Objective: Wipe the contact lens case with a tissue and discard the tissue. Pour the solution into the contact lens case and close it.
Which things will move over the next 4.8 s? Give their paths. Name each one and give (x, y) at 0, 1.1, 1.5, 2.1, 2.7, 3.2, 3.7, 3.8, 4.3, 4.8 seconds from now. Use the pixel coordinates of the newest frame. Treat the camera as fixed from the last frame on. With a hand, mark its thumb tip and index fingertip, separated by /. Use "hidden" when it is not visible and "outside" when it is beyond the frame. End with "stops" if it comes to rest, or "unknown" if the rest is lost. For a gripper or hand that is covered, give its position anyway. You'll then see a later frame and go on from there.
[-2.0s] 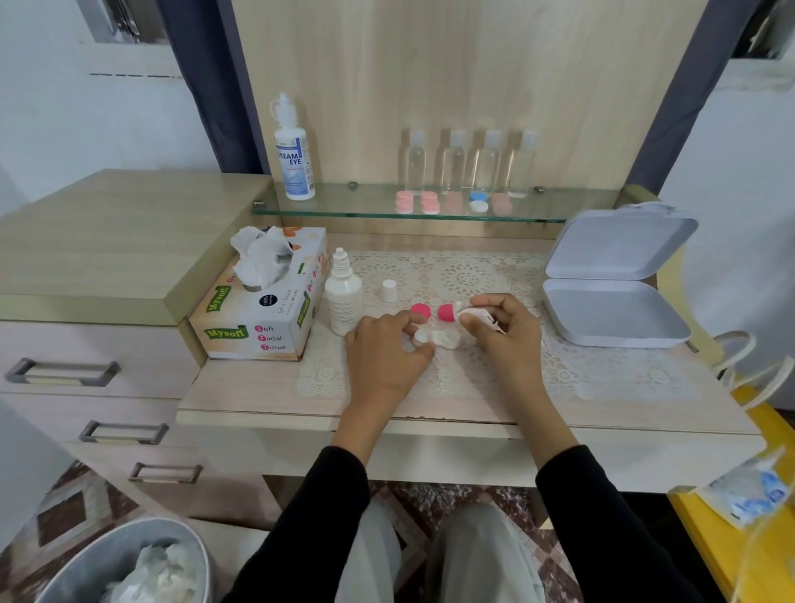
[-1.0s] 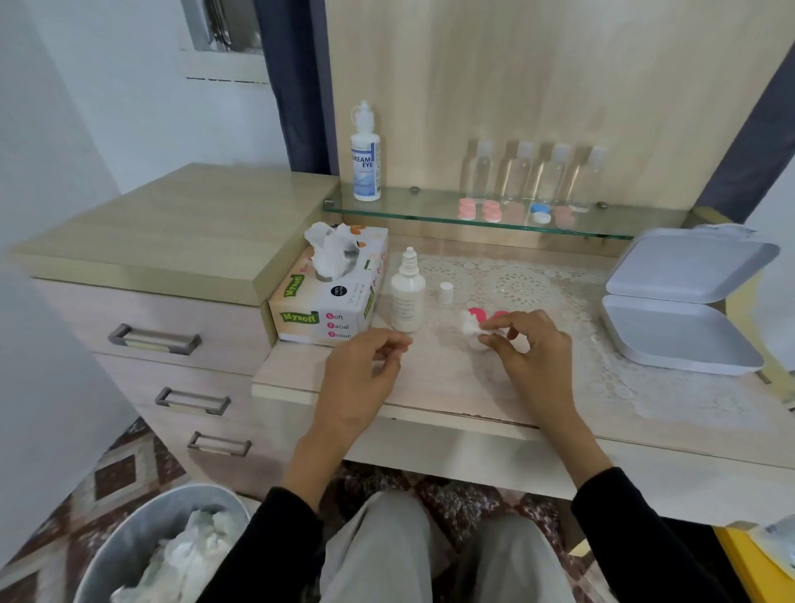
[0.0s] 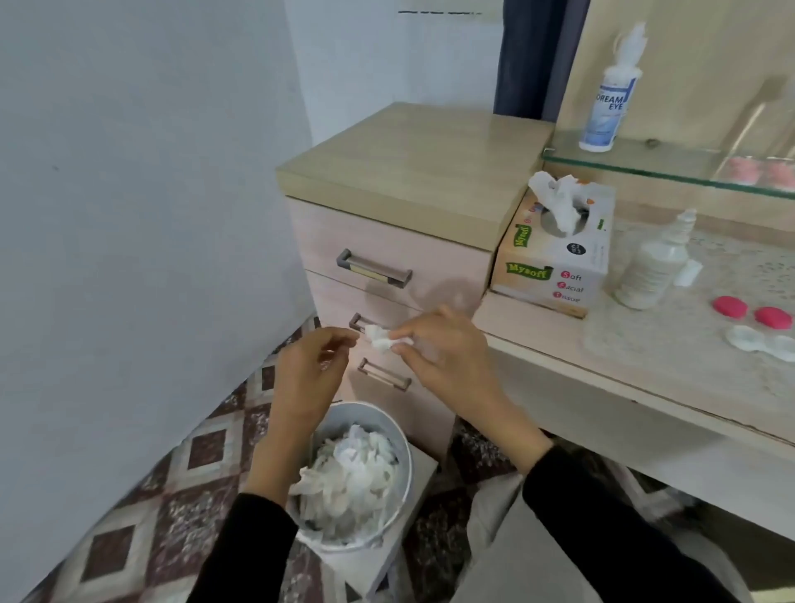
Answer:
small white solution bottle: (653, 267) (653, 267) (653, 267) (653, 267) (653, 267) (660, 264) (681, 301) (681, 302) (689, 302) (695, 300)
left hand: (342, 349)/(356, 336) (383, 355)/(401, 341) (572, 324)/(593, 312) (767, 349)/(750, 311) (724, 319)/(744, 289) (688, 283)/(659, 234) (665, 320)/(698, 275) (663, 319)/(698, 275) (660, 295)/(707, 273) (678, 292)/(705, 277)
right hand: (397, 343)/(395, 333) (418, 343)/(412, 337) (593, 327)/(589, 318) (782, 354)/outside (772, 353)/(785, 334) stops

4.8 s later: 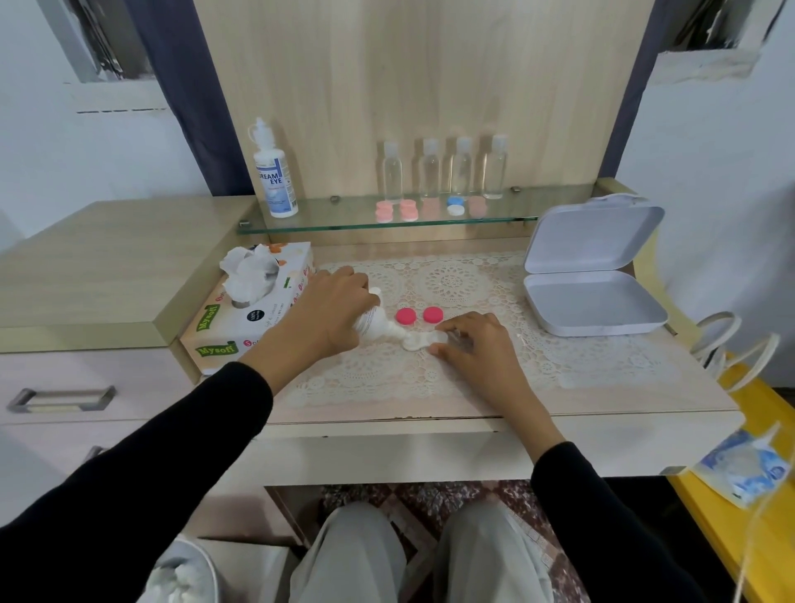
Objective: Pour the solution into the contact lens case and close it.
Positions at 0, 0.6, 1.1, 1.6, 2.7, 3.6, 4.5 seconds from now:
small white solution bottle: (371, 322) (371, 324) (367, 320) (399, 320) (402, 317) (369, 310) (339, 306)
left hand: (353, 322)/(374, 302) (350, 323)/(371, 303) (347, 328)/(368, 292) (377, 316)/(405, 289) (379, 311)/(403, 296) (378, 328)/(362, 290) (372, 311)/(388, 283)

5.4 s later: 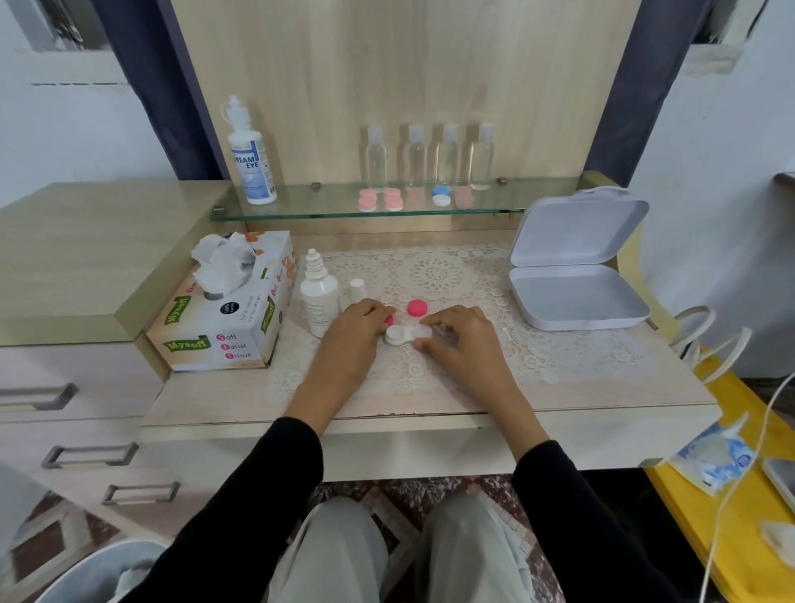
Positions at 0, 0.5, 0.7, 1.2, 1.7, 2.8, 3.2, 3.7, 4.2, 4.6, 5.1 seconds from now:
dark pink lens case cap: (388, 318) (394, 327) stops
left hand: (373, 326)/(390, 306) (397, 330)/(396, 315) (398, 335)/(398, 320) (396, 339)/(406, 321) (385, 342)/(404, 323) (390, 339)/(404, 322) (407, 338)/(395, 318) (404, 339)/(397, 315) (400, 337)/(396, 315) stops

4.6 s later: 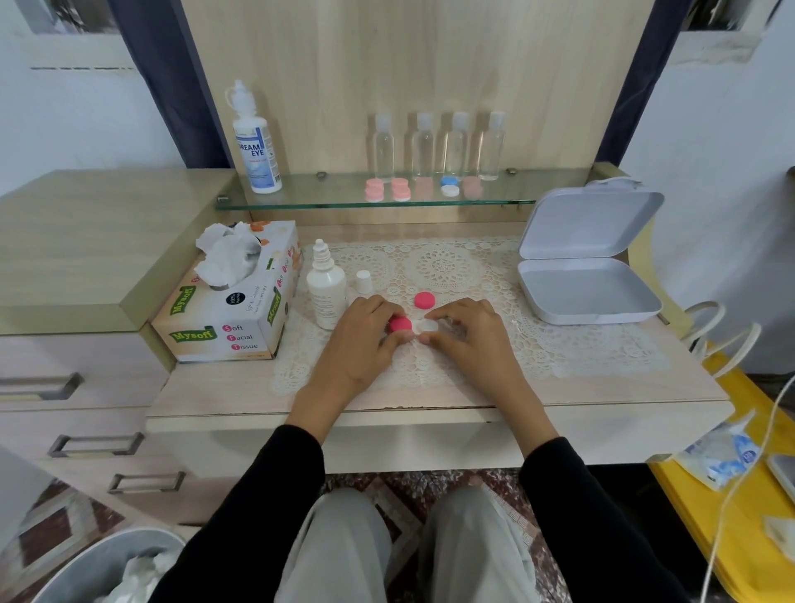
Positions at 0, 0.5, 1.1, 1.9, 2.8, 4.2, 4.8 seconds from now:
dark pink lens case cap: (424, 300) (424, 300) (426, 302) (429, 322) stops
right hand: (418, 334)/(425, 315) (418, 334)/(427, 313) (432, 309)/(414, 295) (423, 332)/(419, 317) (410, 331)/(424, 310) (412, 330)/(431, 318) (422, 327)/(425, 312)

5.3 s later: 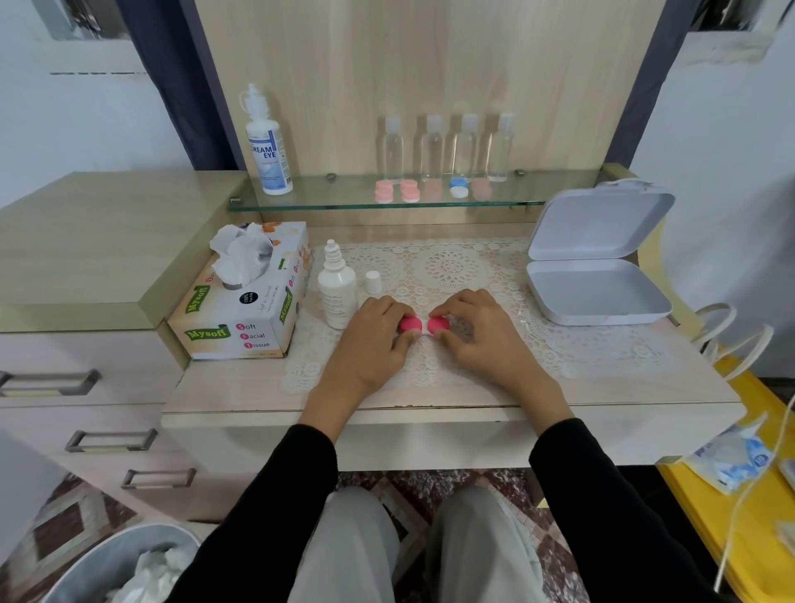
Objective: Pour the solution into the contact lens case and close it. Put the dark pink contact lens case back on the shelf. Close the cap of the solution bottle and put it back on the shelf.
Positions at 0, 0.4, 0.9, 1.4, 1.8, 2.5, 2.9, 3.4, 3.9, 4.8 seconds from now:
white contact lens case base: (425, 329) (424, 329) (424, 329) (433, 319) (440, 311) (511, 173) (508, 177) (504, 183) (500, 189) (500, 189)
dark pink lens case cap: (411, 324) (411, 324) (411, 324) (424, 308) (434, 299) (505, 163) (499, 180) stops
dark pink lens case cap: (439, 324) (438, 325) (438, 325) (443, 321) (449, 313) hidden hidden hidden (505, 187) (505, 187)
left hand: (417, 329)/(411, 316) (417, 329)/(411, 316) (417, 328)/(412, 313) (419, 325)/(399, 289) (417, 326)/(401, 293) (417, 323)/(402, 288) (417, 325)/(402, 287) (417, 322)/(401, 287) (418, 321)/(402, 286) (354, 307)/(311, 264)
right hand: (436, 330)/(431, 318) (441, 331)/(435, 321) (438, 330)/(439, 321) (433, 325)/(452, 321) (438, 313)/(460, 314) (520, 169)/(534, 180) (519, 190)/(518, 192) (517, 193)/(515, 197) (507, 201)/(509, 187) (429, 306)/(431, 307)

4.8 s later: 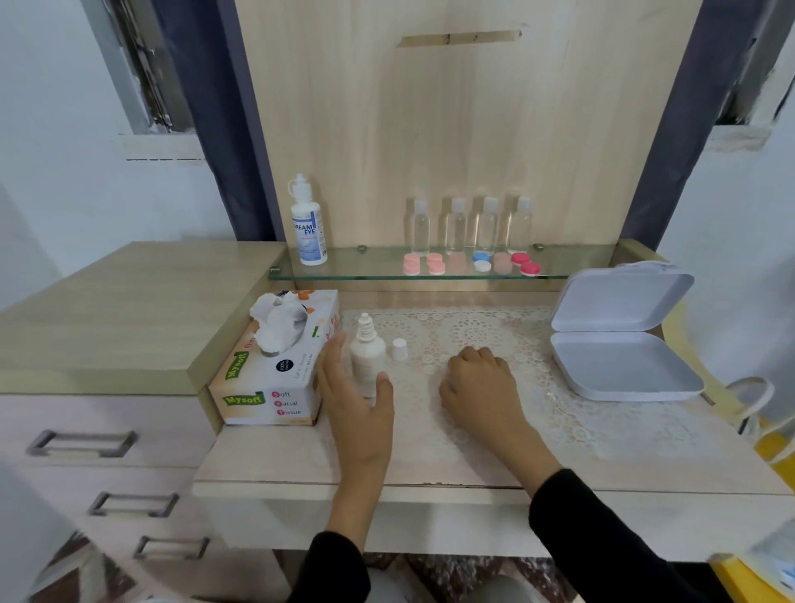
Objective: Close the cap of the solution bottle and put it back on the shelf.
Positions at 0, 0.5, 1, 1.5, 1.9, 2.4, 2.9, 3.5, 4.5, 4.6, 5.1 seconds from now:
small white solution bottle: (368, 359) (380, 362) (396, 365) (398, 365) (398, 365) (399, 365) (398, 366) (398, 365) (370, 248) (372, 237) (378, 232)
small white bottle cap: (400, 349) (411, 352) (400, 312) (397, 321) (397, 321) (398, 323) (398, 324) (398, 324) (363, 207) (367, 196) (375, 196)
left hand: (382, 376)/(344, 334) (396, 375)/(372, 343) (410, 378)/(390, 345) (410, 379)/(392, 348) (411, 379)/(391, 348) (410, 379)/(389, 347) (410, 378)/(392, 346) (410, 382)/(389, 347) (385, 257)/(359, 241) (385, 245)/(360, 230) (390, 241)/(368, 228)
right hand: (454, 375)/(457, 376) (412, 350)/(404, 339) (403, 311)/(384, 300) (388, 329)/(386, 318) (363, 337)/(406, 319) (399, 326)/(407, 322) (381, 344)/(392, 314) (452, 366)/(459, 342) (470, 389)/(484, 352) stops

